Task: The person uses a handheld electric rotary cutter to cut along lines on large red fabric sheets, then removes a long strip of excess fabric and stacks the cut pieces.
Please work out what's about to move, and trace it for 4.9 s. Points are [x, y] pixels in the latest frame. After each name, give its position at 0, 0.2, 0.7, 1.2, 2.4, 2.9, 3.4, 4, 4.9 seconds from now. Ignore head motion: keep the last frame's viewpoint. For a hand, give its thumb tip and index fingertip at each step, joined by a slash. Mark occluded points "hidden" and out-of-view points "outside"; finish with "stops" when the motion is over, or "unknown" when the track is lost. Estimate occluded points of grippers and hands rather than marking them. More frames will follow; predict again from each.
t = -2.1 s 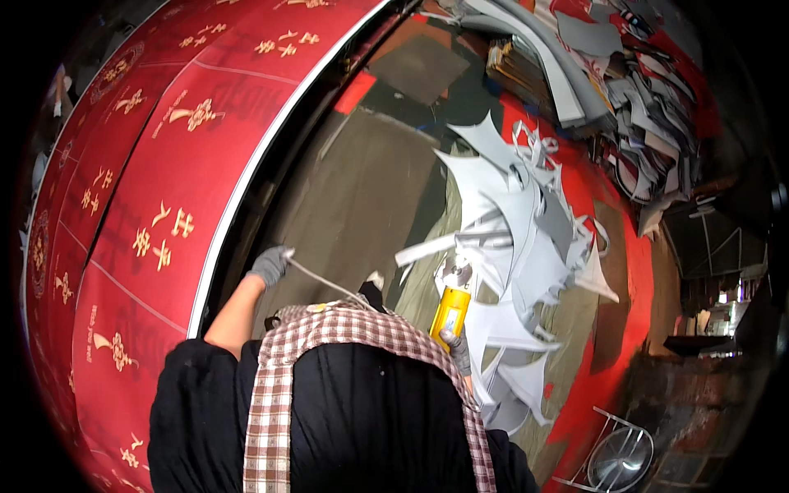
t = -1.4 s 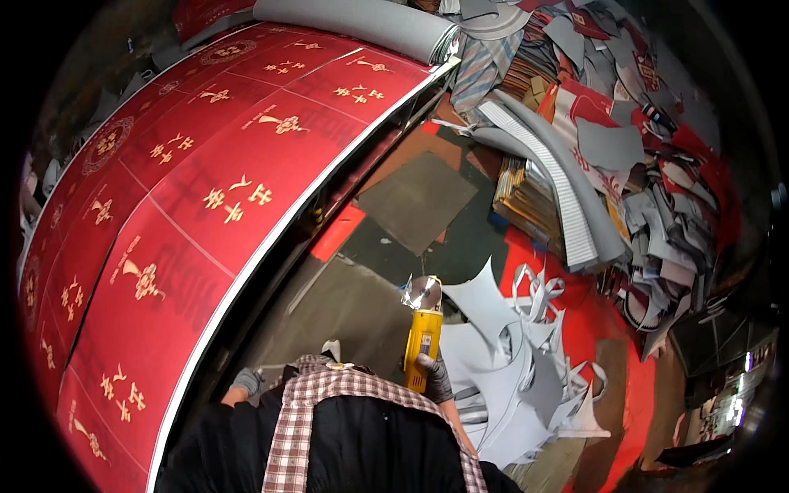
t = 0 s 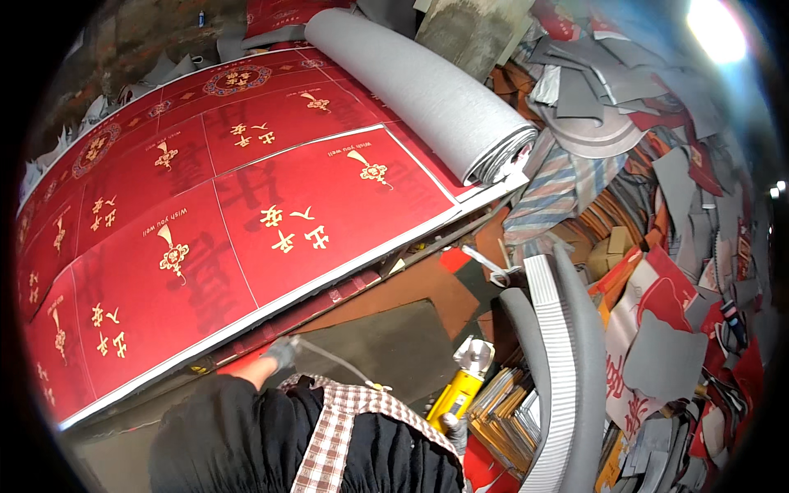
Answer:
yellow electric rotary cutter: [460, 391] [483, 356] [481, 247] [463, 205] [466, 191] [458, 191] [452, 192] [440, 198] [406, 215]
grey power cord: [330, 356] [370, 326] [384, 329] [395, 289] [440, 270] [443, 271] [441, 273] [438, 274] [401, 273]
left hand: [290, 340]/[287, 350] [347, 276]/[353, 293] [365, 300]/[374, 309] [373, 260]/[380, 266] [464, 244]/[459, 245] [466, 245]/[462, 245] [466, 247]/[461, 246] [462, 248]/[458, 249] [478, 319]/[475, 325]
right hand: [439, 414]/[440, 391] [472, 376]/[469, 364] [490, 262]/[480, 251] [477, 212]/[462, 206] [481, 190]/[466, 180] [473, 190]/[457, 180] [468, 191]/[450, 182] [456, 197]/[440, 190] [424, 214]/[406, 205]

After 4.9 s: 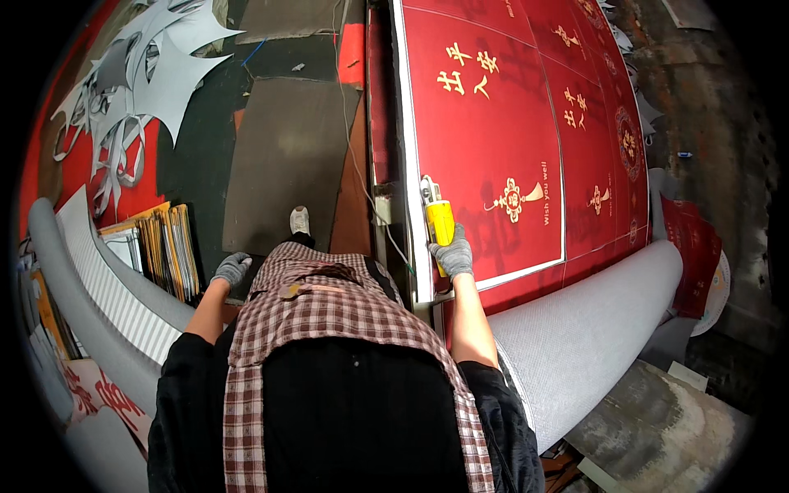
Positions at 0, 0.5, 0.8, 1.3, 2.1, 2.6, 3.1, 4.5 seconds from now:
yellow electric rotary cutter: [438, 218] [432, 183] [429, 169] [426, 147] [424, 71] [419, 37] [411, 9] outside
long white fabric edge strip: [415, 210] [415, 210] [415, 210] [406, 173] [331, 47] outside outside outside
left hand: [251, 258]/[248, 255] [317, 183]/[318, 179] [375, 169]/[373, 167] [408, 153]/[406, 159] [318, 37]/[324, 47] outside outside outside
right hand: [429, 246]/[451, 228] [421, 208]/[443, 191] [417, 194]/[438, 177] [417, 170]/[438, 157] [415, 89]/[435, 79] [410, 50]/[428, 45] [403, 19]/[420, 17] outside

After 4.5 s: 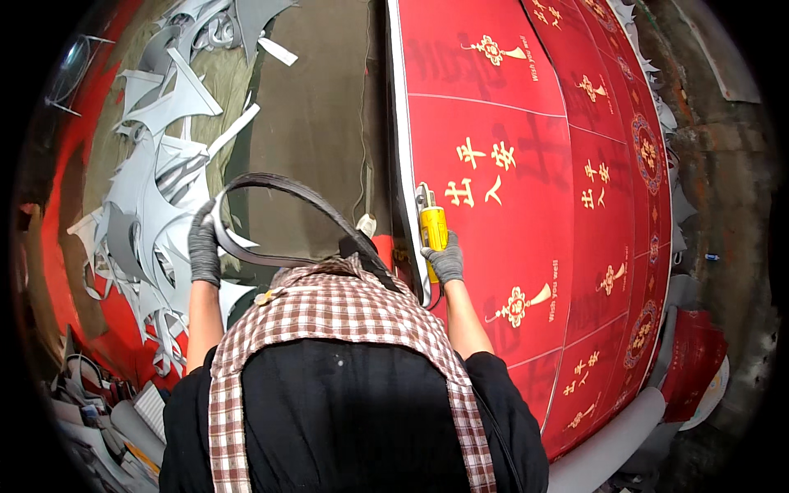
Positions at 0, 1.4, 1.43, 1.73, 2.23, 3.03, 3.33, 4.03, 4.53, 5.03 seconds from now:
yellow electric rotary cutter: [433, 226] [421, 88] [421, 84] [421, 63] [415, 33] outside outside outside outside outside
long white fabric edge strip: [253, 181] [382, 113] [375, 107] [327, 49] outside outside outside outside outside outside
left hand: [213, 215]/[216, 201] [370, 100]/[367, 110] [363, 92]/[362, 102] [316, 31]/[321, 40] outside outside outside outside outside outside
right hand: [423, 249]/[442, 234] [414, 103]/[431, 95] [413, 99]/[430, 91] [411, 75]/[427, 70] [407, 42]/[423, 40] [401, 4]/[416, 3] outside outside outside outside

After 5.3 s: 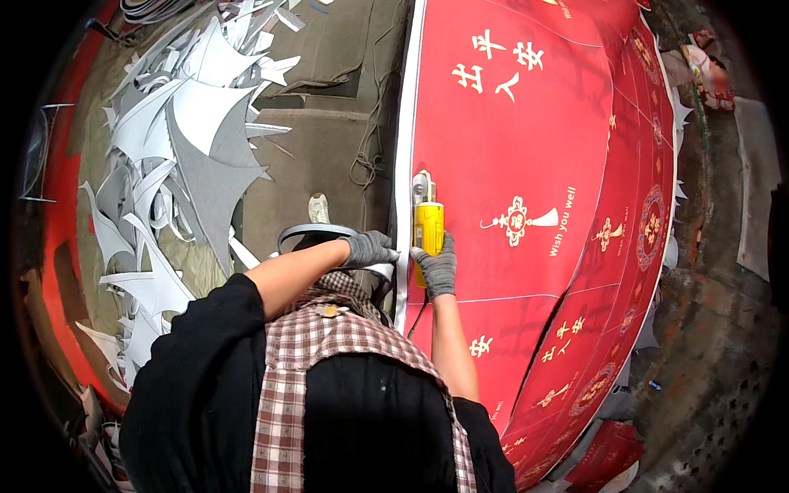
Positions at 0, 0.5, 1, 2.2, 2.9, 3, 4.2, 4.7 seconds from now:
yellow electric rotary cutter: [428, 223] [436, 170] [439, 119] [443, 28] outside outside outside outside
long white fabric edge strip: [357, 240] [340, 185] [284, 59] outside outside outside outside outside
left hand: [396, 258]/[389, 258] [321, 197]/[326, 191] [257, 64]/[270, 68] outside outside outside outside outside
right hand: [412, 248]/[435, 231] [419, 194]/[443, 182] [422, 139]/[448, 130] [427, 36]/[452, 39] [434, 0]/[456, 3] outside outside outside

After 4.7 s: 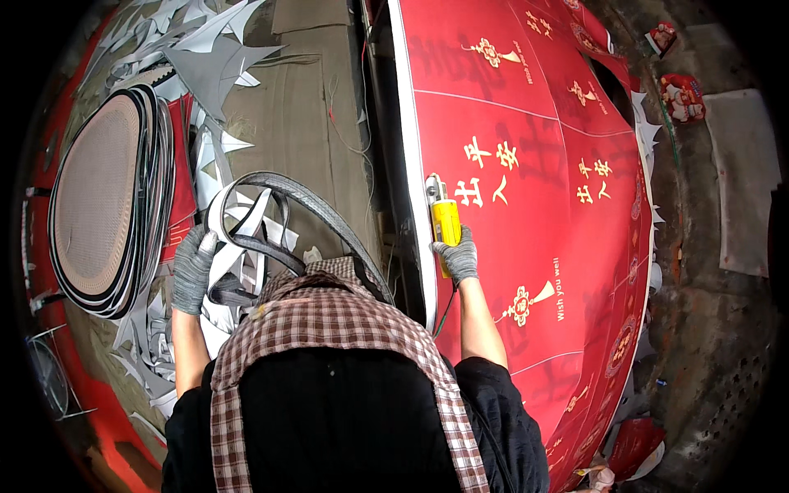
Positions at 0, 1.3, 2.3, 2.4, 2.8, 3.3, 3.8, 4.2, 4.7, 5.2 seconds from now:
yellow electric rotary cutter: [445, 219] [426, 89] [417, 25] [414, 21] [411, 12] outside outside outside outside outside
long white fabric edge strip: [253, 181] [324, 63] [353, 13] [369, 20] [384, 32] outside outside outside outside outside
left hand: [212, 234]/[218, 228] [307, 66]/[305, 71] [356, 10]/[345, 19] [376, 17]/[363, 25] [398, 23]/[380, 33] outside outside outside outside outside
right hand: [433, 244]/[455, 228] [415, 105]/[434, 97] [406, 33]/[423, 31] [404, 29]/[421, 28] [402, 20]/[416, 19] outside outside outside outside outside

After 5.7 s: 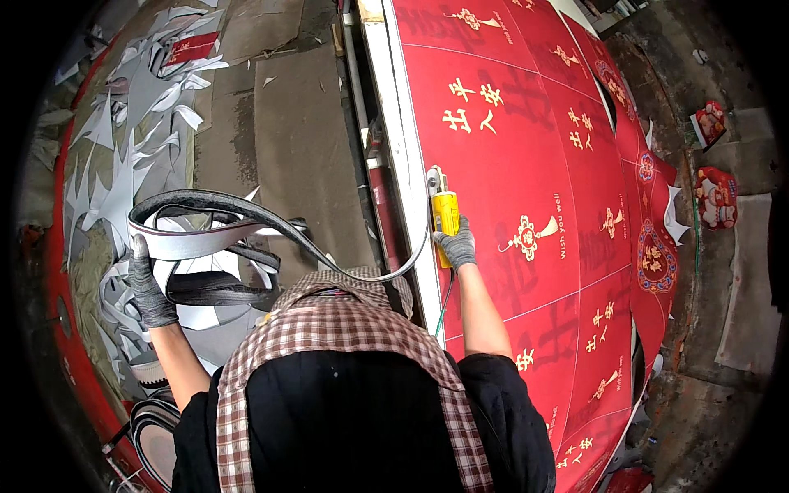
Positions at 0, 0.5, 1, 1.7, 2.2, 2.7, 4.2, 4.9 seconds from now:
yellow electric rotary cutter: [445, 211] [439, 166] [431, 126] [420, 69] [416, 42] [409, 18] outside outside
long white fabric edge strip: [197, 232] [176, 225] [195, 154] [217, 66] [219, 25] [229, 1] outside outside
left hand: [136, 240]/[152, 226] [119, 240]/[117, 235] [131, 149]/[142, 155] [169, 53]/[175, 63] [181, 11]/[188, 20] outside outside outside
right hand: [435, 235]/[456, 218] [428, 186]/[450, 173] [420, 145]/[443, 134] [409, 82]/[426, 76] [406, 51]/[421, 47] [400, 25]/[415, 22] outside outside

